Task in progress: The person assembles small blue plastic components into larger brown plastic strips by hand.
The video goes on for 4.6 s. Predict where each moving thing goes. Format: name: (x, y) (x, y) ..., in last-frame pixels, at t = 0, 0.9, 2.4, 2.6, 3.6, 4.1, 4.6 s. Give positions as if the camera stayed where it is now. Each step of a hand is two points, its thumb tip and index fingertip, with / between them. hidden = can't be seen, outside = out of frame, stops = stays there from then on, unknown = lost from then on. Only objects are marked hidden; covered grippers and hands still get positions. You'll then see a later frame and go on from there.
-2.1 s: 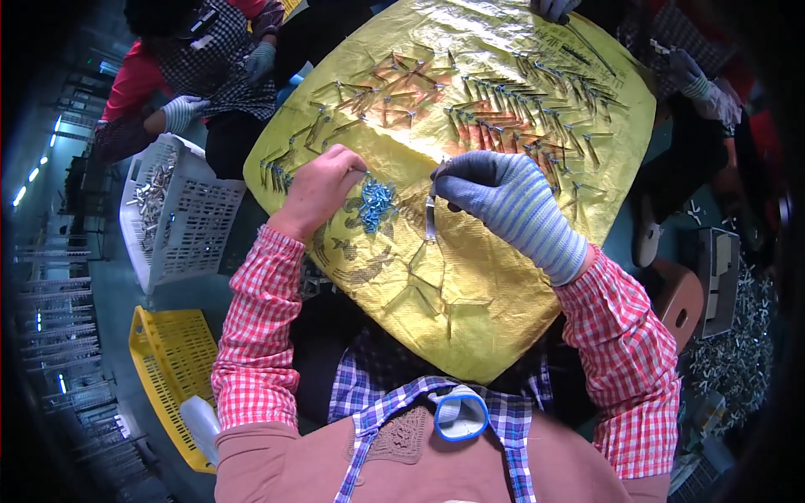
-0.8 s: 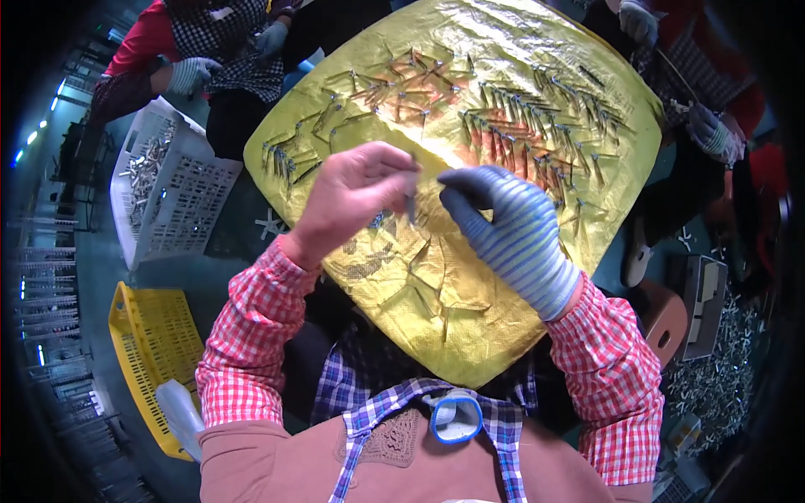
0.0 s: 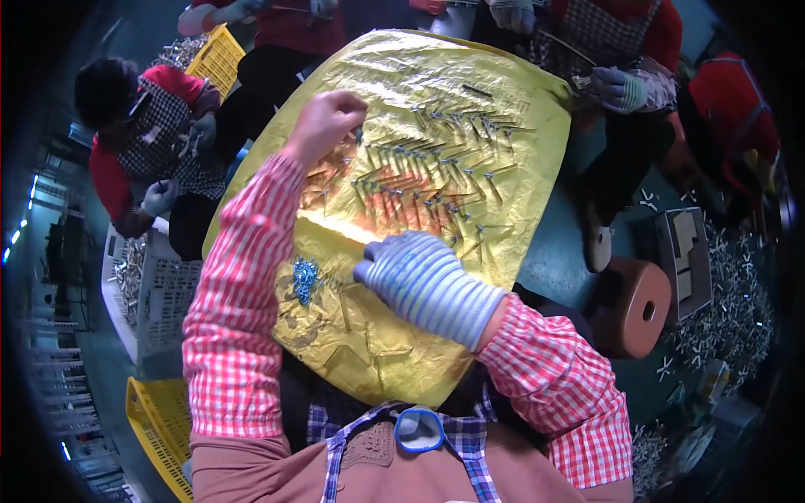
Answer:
brown V-shaped strip: hidden (357, 224) (354, 307) (352, 316) (345, 318) (349, 334) (349, 183)
brown V-shaped strip: hidden (351, 246) (355, 324) (356, 333) (350, 333) (351, 344) (419, 356)
left hand: (364, 112)/(365, 109) (280, 234)/(283, 228) (298, 260)/(294, 258) (328, 284)/(326, 283) (346, 304)/(354, 300) (359, 315)/(368, 305) (354, 173)/(357, 167)
right hand: (378, 279)/(377, 274) (376, 226)/(388, 224) (360, 290)/(390, 284) (353, 295)/(385, 287) (345, 294)/(377, 286) (350, 317)/(379, 297) (390, 337)/(416, 313)

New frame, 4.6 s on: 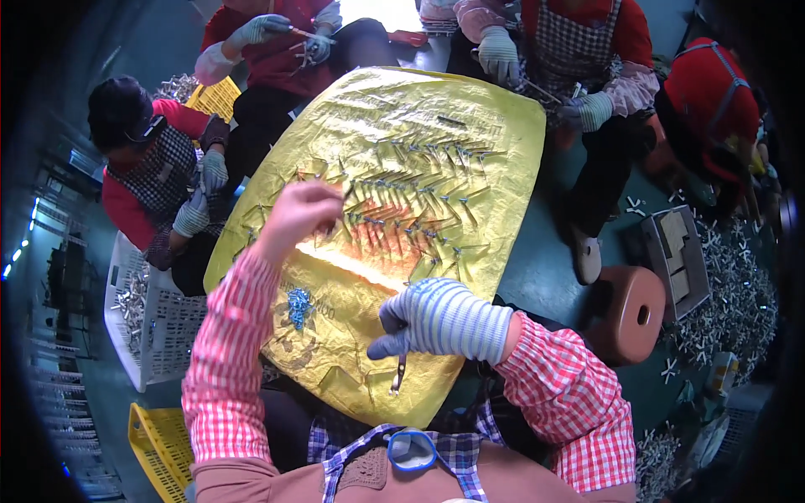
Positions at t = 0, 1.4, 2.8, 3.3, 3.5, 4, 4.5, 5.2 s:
brown V-shaped strip: (400, 370) (367, 295) (326, 287) (324, 310) (323, 309) (323, 312) (324, 314) (318, 253)
left hand: (338, 207)/(342, 202) (351, 167)/(361, 165) (279, 289)/(277, 287) (312, 304)/(318, 297) (316, 302)/(322, 293) (320, 298)/(324, 288) (325, 298)/(332, 287) (316, 234)/(320, 229)
right hand: (374, 354)/(400, 333) (369, 273)/(390, 258) (338, 264)/(334, 255) (330, 287)/(329, 278) (331, 285)/(329, 276) (326, 289)/(328, 279) (333, 294)/(337, 283) (369, 310)/(375, 298)

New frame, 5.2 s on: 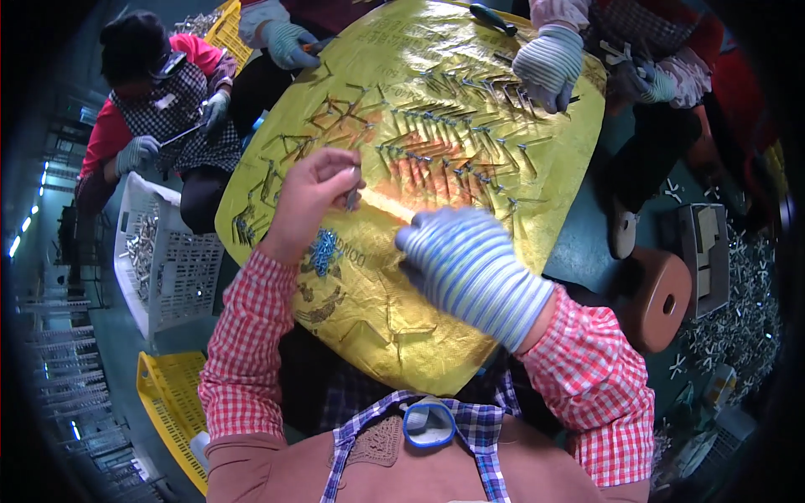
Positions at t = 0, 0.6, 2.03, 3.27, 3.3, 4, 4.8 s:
brown V-shaped strip: (353, 189) (395, 86) hidden hidden hidden hidden hidden
brown V-shaped strip: hidden hidden (383, 264) (344, 213) (347, 215) (365, 191) (337, 212)
small blue plastic component: hidden hidden hidden (324, 238) (323, 237) (328, 245) (330, 212)
left hand: (353, 167)/(358, 161) (395, 74)/(396, 75) (310, 245)/(312, 232) (318, 246)/(321, 236) (316, 247)/(319, 237) (323, 258)/(322, 247) (325, 224)/(318, 216)
right hand: (412, 262)/(420, 248) (431, 284)/(434, 283) (409, 272)/(403, 259) (353, 247)/(353, 207) (353, 247)/(354, 209) (377, 208)/(364, 214) (349, 224)/(346, 227)

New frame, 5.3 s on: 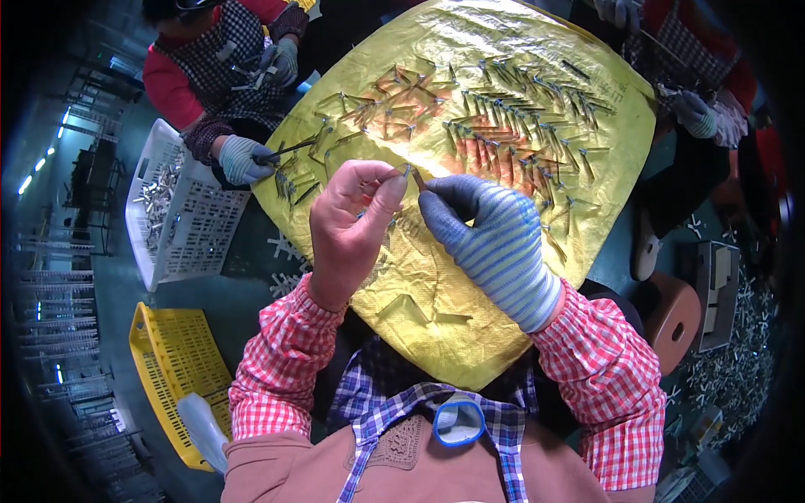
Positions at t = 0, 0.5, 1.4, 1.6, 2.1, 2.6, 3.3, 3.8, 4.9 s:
brown V-shaped strip: (416, 177) (410, 171) (450, 58) hidden hidden hidden hidden hidden hidden
brown V-shaped strip: (438, 316) (438, 316) (438, 316) (438, 316) (438, 316) (425, 258) (437, 205) (426, 211) (389, 211)
small blue plastic component: hidden hidden hidden hidden hidden hidden hidden (356, 211) (382, 203)
left hand: (400, 186)/(394, 178) (405, 175)/(409, 158) (460, 50)/(451, 47) (461, 52)/(452, 37) (344, 218)/(345, 209) (359, 229)/(364, 212) (365, 222)/(363, 214) (344, 219)/(346, 208) (373, 216)/(379, 203)
right hand: (424, 204)/(429, 192) (427, 213)/(431, 205) (494, 234)/(493, 231) (489, 251)/(484, 242) (445, 274)/(443, 265) (454, 262)/(457, 253) (452, 227)/(448, 243) (444, 238)/(442, 246) (397, 231)/(403, 244)

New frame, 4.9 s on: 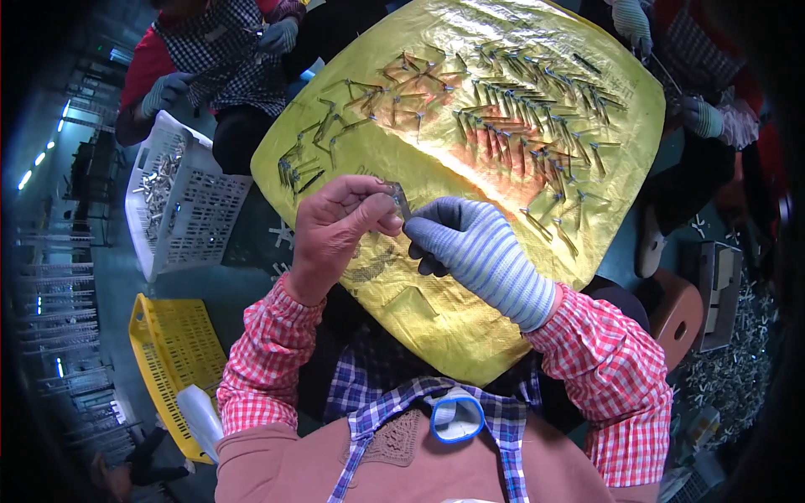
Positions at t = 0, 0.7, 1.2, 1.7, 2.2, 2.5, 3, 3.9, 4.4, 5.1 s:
brown V-shaped strip: (399, 200) (402, 208) (404, 214) (292, 149) (281, 161) (287, 169) hidden hidden hidden hidden
brown V-shaped strip: (413, 289) (413, 289) (413, 289) (413, 289) (413, 289) (413, 289) (415, 258) (421, 184) (418, 193) hidden
left hand: (382, 205)/(388, 192) (385, 209)/(382, 195) (390, 210)/(388, 192) (284, 131)/(285, 121) (275, 154)/(275, 149) (284, 149)/(279, 135) (355, 197)/(355, 182) (373, 204)/(373, 193) (404, 201)/(409, 189) (380, 184)/(387, 155)
right hand: (407, 221)/(412, 235) (408, 236)/(422, 241) (413, 245)/(423, 236) (412, 259)/(427, 254) (451, 240)/(456, 231) (448, 275)/(454, 260) (429, 272)/(438, 264) (441, 196)/(442, 212) (429, 212)/(431, 220) (401, 191)/(413, 188)

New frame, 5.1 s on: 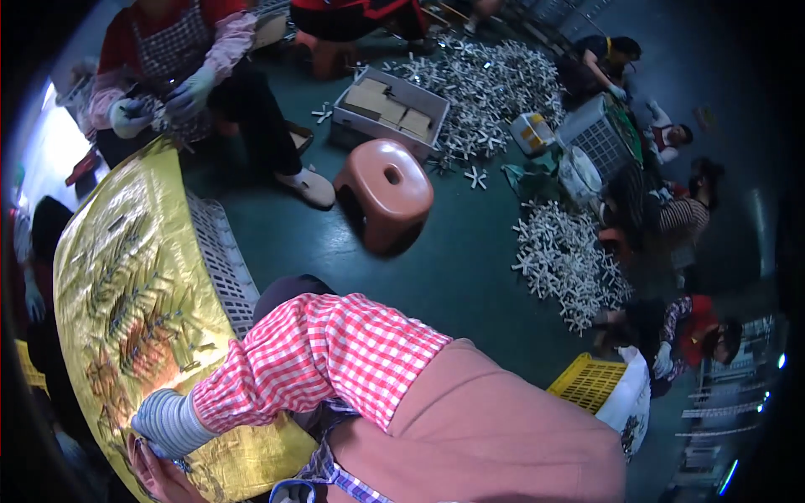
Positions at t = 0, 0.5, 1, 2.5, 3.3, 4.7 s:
left hand: (154, 455)/(136, 441) (139, 418)/(126, 405) (143, 396)/(138, 386) (103, 333)/(101, 324) (224, 464)/(216, 482) (221, 478)/(224, 483)
right hand: (158, 446)/(161, 434) (150, 419)/(155, 407) (204, 424)/(207, 416) (199, 425)/(198, 408) (224, 445)/(220, 433) (230, 202)/(237, 203)

